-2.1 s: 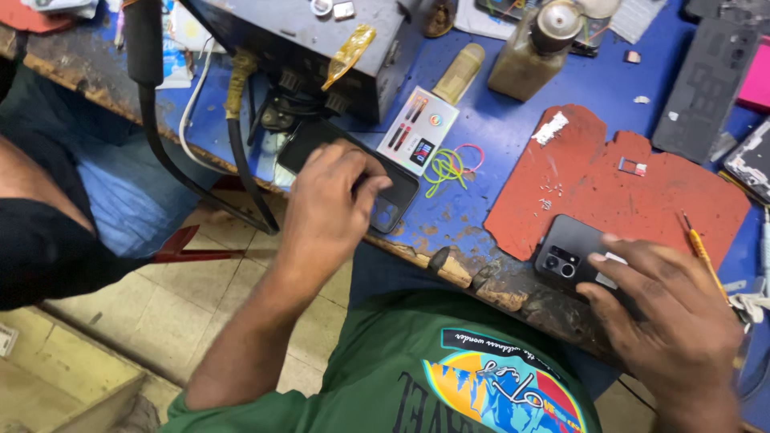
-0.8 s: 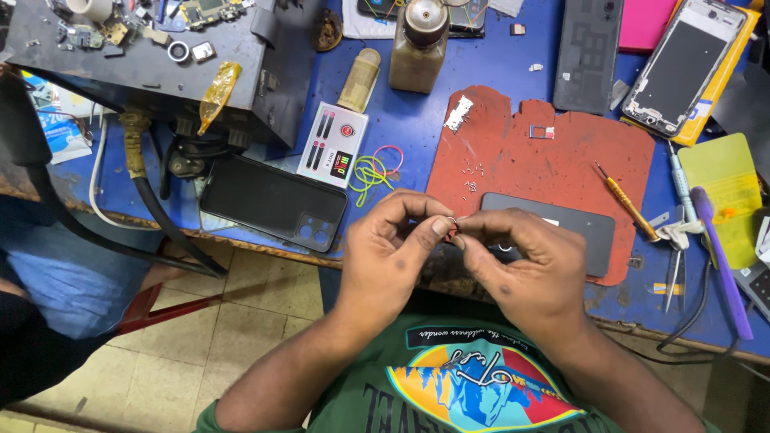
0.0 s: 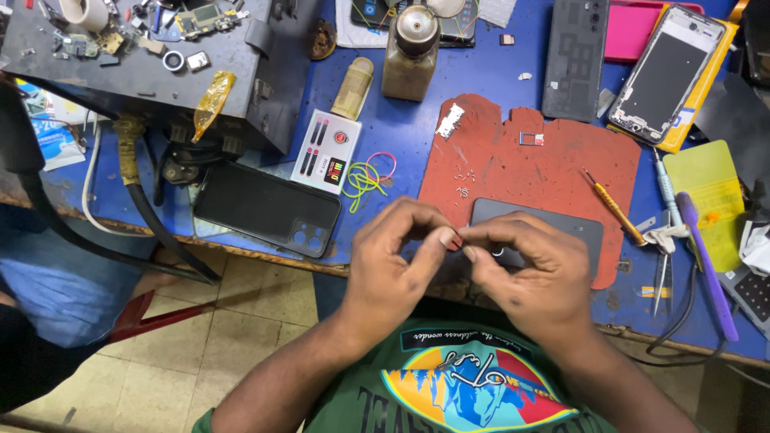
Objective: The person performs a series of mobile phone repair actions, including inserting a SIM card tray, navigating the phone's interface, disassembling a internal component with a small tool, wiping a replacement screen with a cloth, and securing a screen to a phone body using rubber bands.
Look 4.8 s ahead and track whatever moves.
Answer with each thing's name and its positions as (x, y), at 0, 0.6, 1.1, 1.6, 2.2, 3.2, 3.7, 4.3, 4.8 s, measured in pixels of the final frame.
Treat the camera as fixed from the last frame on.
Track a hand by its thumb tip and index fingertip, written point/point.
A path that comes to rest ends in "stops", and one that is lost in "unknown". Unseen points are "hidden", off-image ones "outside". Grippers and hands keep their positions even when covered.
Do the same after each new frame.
black smartphone with replacement screen: (537, 238) (537, 238) (555, 238) (514, 176) (486, 214) (517, 219) (523, 244) (518, 271) (528, 220)
small SIM card tray: (457, 241) (543, 277) (611, 278) (632, 273) (594, 274) hidden hidden hidden hidden
left hand: (443, 232)/(443, 230) (520, 291)/(539, 271) (529, 262)/(558, 220) (552, 225)/(547, 187) (532, 255)/(515, 218) (554, 259)/(544, 214) (515, 231)/(511, 204) (521, 260)/(523, 236) (512, 190)/(594, 190)
right hand: (473, 251)/(470, 233) (553, 293)/(560, 284) (628, 283)/(641, 276) (640, 283)/(652, 270) (604, 283)/(608, 269) (613, 269)/(624, 235) (573, 283)/(607, 233) (560, 303)/(555, 253) (554, 268)/(613, 185)

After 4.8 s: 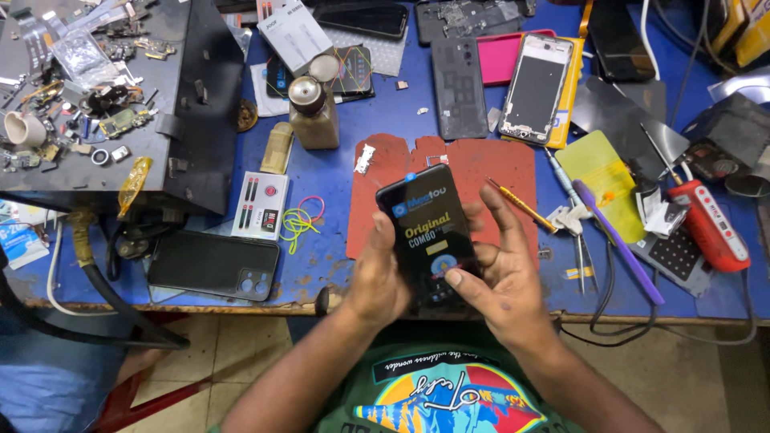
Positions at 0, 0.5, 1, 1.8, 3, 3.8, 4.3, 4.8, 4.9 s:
black smartphone with replacement screen: (430, 236) (417, 228) (447, 252) (433, 205) (414, 206) (411, 202) (407, 203) (406, 201) (401, 200)
left hand: (371, 215)/(458, 201) (359, 209)/(449, 209) (398, 223)/(469, 231) (382, 179)/(465, 199) (363, 184)/(444, 189) (359, 185)/(435, 170) (356, 188)/(431, 175) (353, 186)/(426, 167) (348, 187)/(425, 171)
right hand: (452, 274)/(490, 192) (473, 275)/(497, 208) (457, 301)/(455, 257) (483, 277)/(491, 244) (442, 292)/(439, 263) (417, 303)/(413, 265) (428, 287)/(427, 250) (419, 300)/(414, 269) (429, 297)/(424, 268)

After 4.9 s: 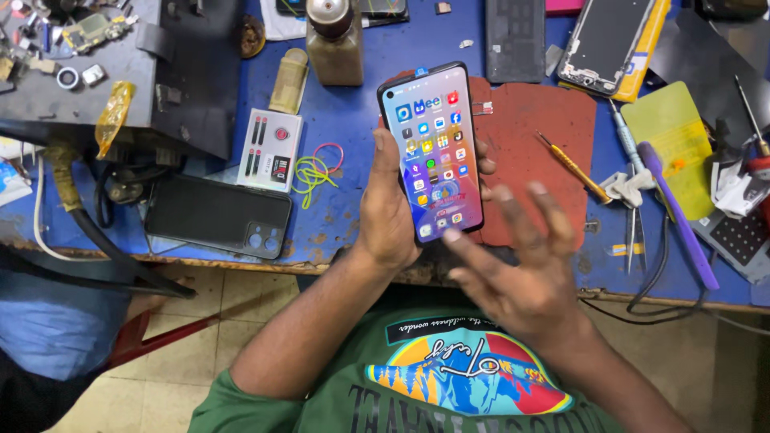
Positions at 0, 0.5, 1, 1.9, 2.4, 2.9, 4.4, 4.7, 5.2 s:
black smartphone with replacement screen: (432, 153) (458, 170) (466, 178) (441, 161) (443, 162) (482, 191) (470, 183) (455, 173) (462, 179)
left hand: (370, 132)/(463, 119) (400, 142)/(484, 143) (399, 150)/(479, 136) (374, 140)/(464, 114) (379, 138)/(467, 119) (428, 153)/(508, 169) (414, 146)/(495, 155) (393, 136)/(482, 145) (408, 139)/(492, 158)
right hand: (452, 267)/(450, 235) (478, 194)/(501, 124) (427, 208)/(441, 128) (479, 265)/(474, 248) (453, 270)/(448, 245) (509, 244)/(528, 181) (488, 263)/(500, 213) (477, 274)/(459, 258) (541, 248)/(542, 228)

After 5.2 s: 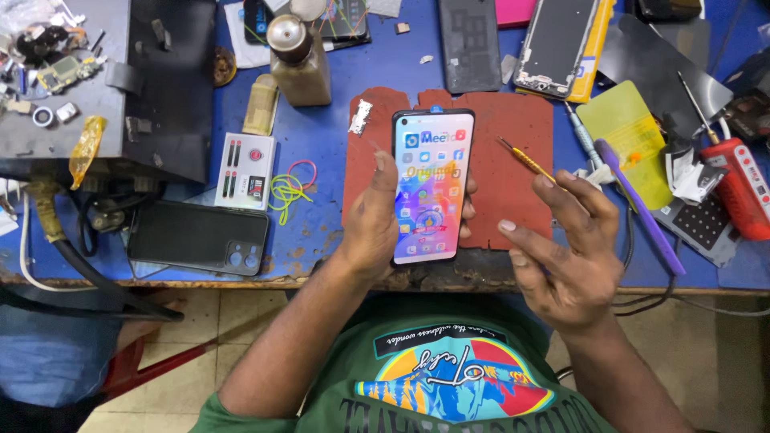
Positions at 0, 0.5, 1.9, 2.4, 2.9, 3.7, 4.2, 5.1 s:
black smartphone with replacement screen: (431, 186) (461, 243) (462, 232) (462, 232) (463, 229) stops
left hand: (375, 152)/(459, 165) (462, 182)/(489, 232) (436, 276)/(415, 182) (435, 278)/(416, 179) (434, 271)/(422, 182) (436, 267)/(438, 182) stops
right hand: (510, 246)/(508, 228) (499, 261)/(494, 215) (485, 271)/(487, 187) (484, 272)/(492, 187) (574, 275)/(538, 231) (581, 264)/(534, 225) (589, 260)/(533, 226) (576, 252)/(531, 222)

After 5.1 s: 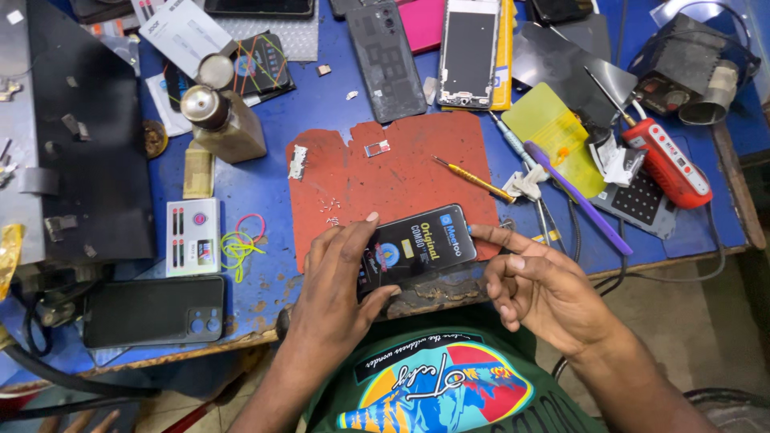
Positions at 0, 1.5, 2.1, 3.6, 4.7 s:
black and white glue tube: hidden hidden hidden (456, 321) (392, 348)
left hand: (394, 294)/(372, 217) (349, 231)/(338, 211) (352, 236)/(339, 203) (434, 315)/(453, 287) (387, 323)/(387, 322)
right hand: (517, 258)/(476, 234) (456, 201)/(449, 185) (464, 206)/(462, 172) (468, 336)/(459, 310) (408, 323)/(390, 303)

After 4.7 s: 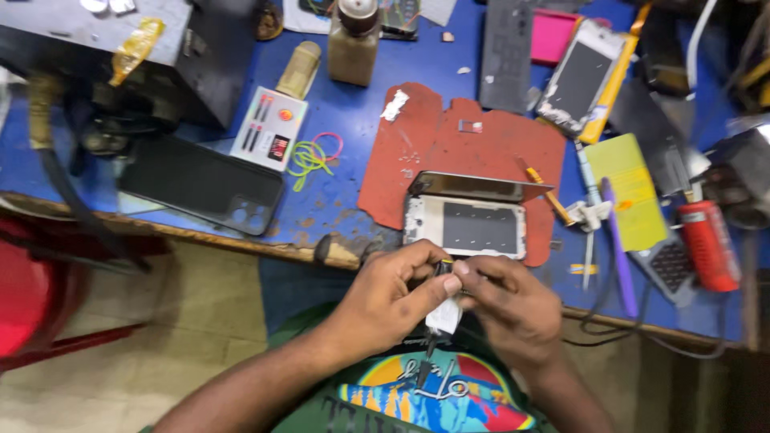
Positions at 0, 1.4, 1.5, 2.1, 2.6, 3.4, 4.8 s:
black and white glue tube: (444, 308) (485, 276) (485, 272) (485, 219) (446, 209) (445, 208) (441, 239)
black glue tube cap: (425, 372) (441, 272) (437, 270) hidden hidden hidden hidden
left hand: (451, 283)/(446, 283) (448, 276)/(431, 267) (432, 256)/(421, 261) (364, 182)/(367, 162) (420, 262)/(430, 156) (417, 266)/(440, 163) (414, 259)/(439, 159)
right hand: (461, 292)/(459, 266) (477, 295)/(489, 255) (487, 283)/(502, 250) (476, 236)/(490, 205) (439, 220)/(453, 194) (438, 218)/(449, 193) (438, 243)/(445, 222)

